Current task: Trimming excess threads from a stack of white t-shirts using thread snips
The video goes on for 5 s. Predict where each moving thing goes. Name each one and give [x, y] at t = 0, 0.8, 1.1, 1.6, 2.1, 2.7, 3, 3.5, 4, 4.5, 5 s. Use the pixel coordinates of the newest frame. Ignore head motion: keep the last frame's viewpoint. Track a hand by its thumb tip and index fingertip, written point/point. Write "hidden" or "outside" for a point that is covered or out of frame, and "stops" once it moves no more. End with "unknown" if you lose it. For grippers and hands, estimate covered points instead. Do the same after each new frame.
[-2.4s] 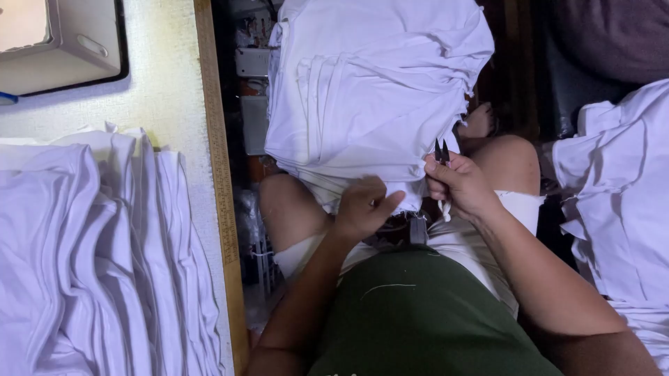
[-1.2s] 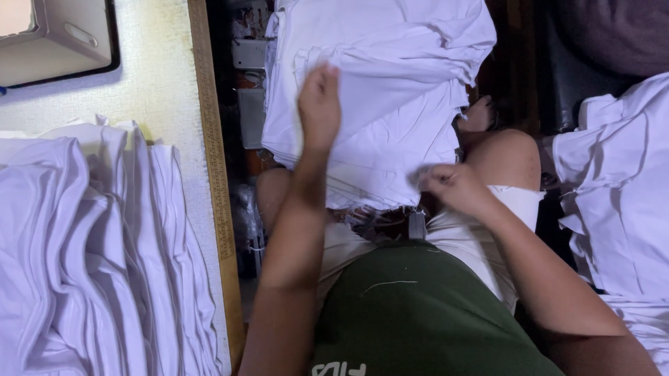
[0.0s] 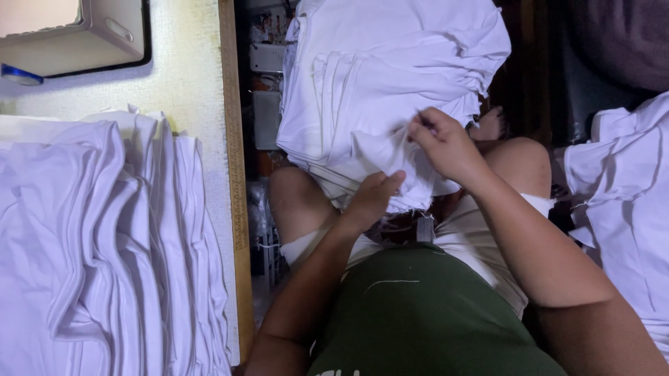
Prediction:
black thread snips: [424, 122] [430, 182] [443, 167] [429, 183] [424, 182] [439, 194] [413, 188] [421, 183] [420, 183] [424, 178] [425, 176]
left hand: [405, 168]/[398, 190] [401, 176]/[396, 196] [395, 170]/[391, 190] [390, 168]/[391, 183] [394, 173]/[392, 190] [393, 168]/[392, 186] [389, 169]/[384, 186] [392, 168]/[388, 179] [394, 167]/[392, 181] [396, 167]/[396, 180] [405, 184]/[408, 163]
right hand: [412, 127]/[412, 129] [418, 190]/[415, 191] [436, 167]/[428, 165] [425, 193]/[428, 173] [416, 191]/[420, 173] [425, 208]/[428, 177] [413, 200]/[402, 187] [418, 195]/[425, 172] [419, 190]/[419, 177] [422, 184]/[422, 173] [408, 179]/[410, 171]

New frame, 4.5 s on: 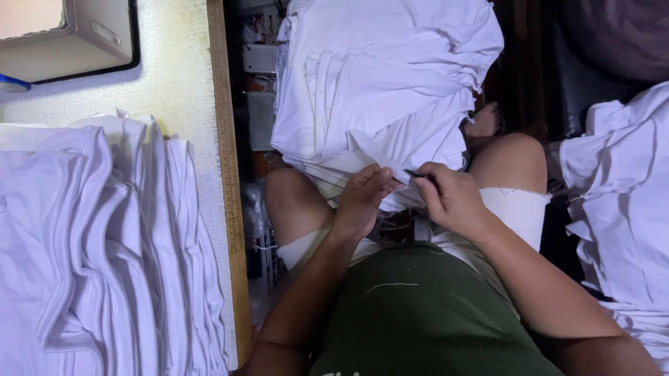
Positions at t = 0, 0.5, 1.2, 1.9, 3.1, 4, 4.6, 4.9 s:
black thread snips: [420, 175] [421, 173] [434, 165] [427, 192] [451, 152] [452, 157] [462, 142] [454, 146]
left hand: [392, 165]/[392, 178] [402, 181]/[404, 160] [404, 174]/[407, 175] [404, 169]/[412, 172] [407, 207]/[395, 237] [411, 204]/[412, 180] [405, 197]/[405, 185] [406, 205]/[382, 187]
right hand: [419, 181]/[418, 170] [404, 177]/[407, 169] [417, 167]/[422, 175] [425, 179]/[419, 198] [432, 156]/[434, 162] [433, 162]/[432, 166] [442, 150]/[443, 154] [434, 152]/[436, 158]

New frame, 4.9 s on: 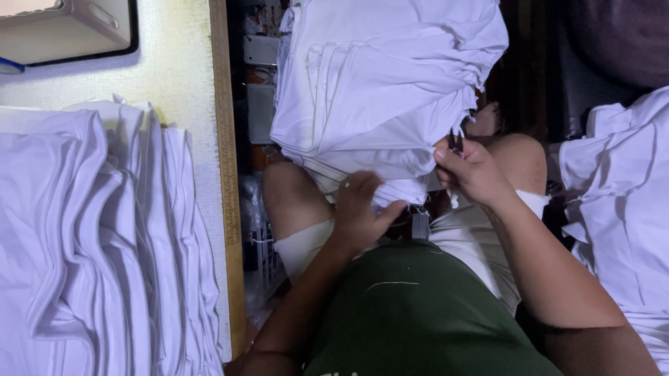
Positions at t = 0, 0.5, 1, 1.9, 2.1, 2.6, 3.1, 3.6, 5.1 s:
black thread snips: [456, 144] [407, 189] [399, 188] [450, 169] [433, 174] [429, 173] [435, 172] [426, 172] [435, 212]
white t-shirt: [397, 136] [384, 88] [389, 82] stops
white t-shirt: hidden [404, 151] [404, 151] [407, 147] [413, 143] [410, 142] [408, 140] [411, 139] [416, 142]
left hand: [405, 203]/[382, 184] [342, 61]/[320, 47] [368, 189]/[375, 195] [395, 159]/[392, 180] [395, 164]/[396, 185] [404, 162]/[398, 189] [395, 161]/[394, 183] [401, 162]/[399, 184] [401, 159]/[395, 178]
right hand: [435, 150]/[436, 157] [402, 195]/[407, 183] [402, 197]/[398, 185] [433, 169]/[430, 166] [415, 184]/[421, 163] [412, 175]/[415, 169] [432, 180]/[430, 166] [423, 180]/[421, 166] [429, 224]/[435, 211]

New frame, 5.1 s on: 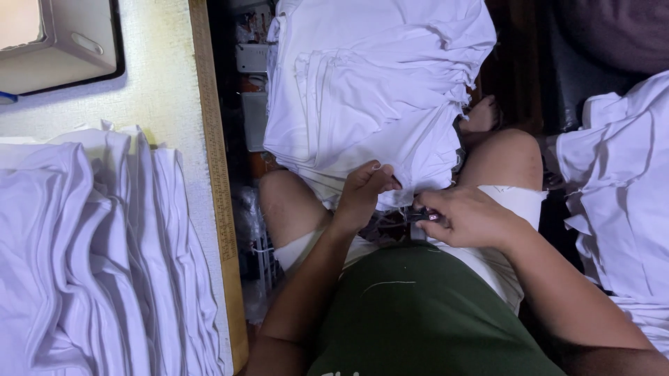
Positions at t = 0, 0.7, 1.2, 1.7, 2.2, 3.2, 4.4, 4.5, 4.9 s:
black thread snips: [426, 215] [430, 209] [424, 178] [433, 163] [435, 162] [434, 163] [409, 167] [404, 160] [432, 175]
white t-shirt: [403, 146] [405, 146] [404, 141] [402, 141] [406, 138] [408, 141] [373, 96] stops
left hand: [390, 164]/[385, 183] [382, 158]/[381, 173] [396, 168]/[398, 174] [398, 160]/[403, 159] [403, 158]/[408, 173] [404, 167]/[412, 174] [405, 206]/[397, 189] [414, 207]/[398, 201] [383, 172]/[377, 196]
right hand: [420, 227]/[426, 214] [423, 221]/[422, 212] [405, 184]/[410, 169] [417, 167]/[416, 172] [422, 166]/[421, 170] [421, 165]/[422, 169] [401, 173]/[404, 181] [396, 169]/[399, 177] [411, 172]/[410, 168]

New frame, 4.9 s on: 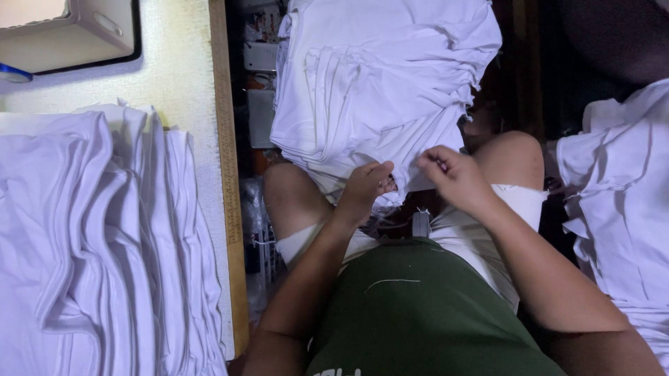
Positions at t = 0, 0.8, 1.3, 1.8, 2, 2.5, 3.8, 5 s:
black thread snips: [439, 164] [423, 177] [413, 174] [409, 188] [424, 175] [419, 182] [423, 187] [418, 179]
right hand: [418, 161]/[418, 157] [421, 184]/[420, 173] [411, 181]/[413, 171] [412, 188]/[405, 178] [417, 175]/[413, 172] [415, 192]/[421, 170] [415, 191]/[416, 178] [413, 183]/[411, 172]

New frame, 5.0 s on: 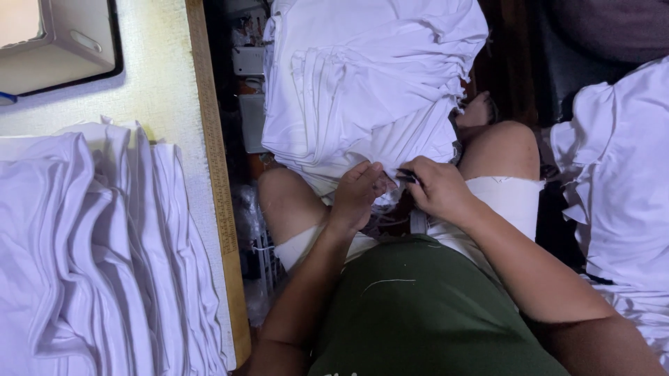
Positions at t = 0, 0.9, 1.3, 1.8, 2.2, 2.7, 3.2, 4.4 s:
black thread snips: [410, 176] [407, 177] [417, 157] [424, 158] [418, 185] [416, 177] [433, 149] [389, 135]
white t-shirt: [399, 139] [400, 137] [399, 136] [400, 133] [404, 130] [404, 131] [398, 136] [372, 87]
left hand: [381, 159]/[380, 175] [392, 169]/[394, 164] [387, 160]/[391, 158] [394, 151]/[398, 158] [395, 148]/[402, 158] [395, 155]/[403, 161] [394, 209]/[375, 238] [390, 170]/[379, 186]
right hand: [405, 181]/[402, 170] [395, 182]/[397, 164] [406, 164]/[402, 169] [410, 162]/[406, 167] [417, 174]/[408, 191] [414, 170]/[411, 184] [419, 156]/[418, 161] [376, 145]/[378, 155]

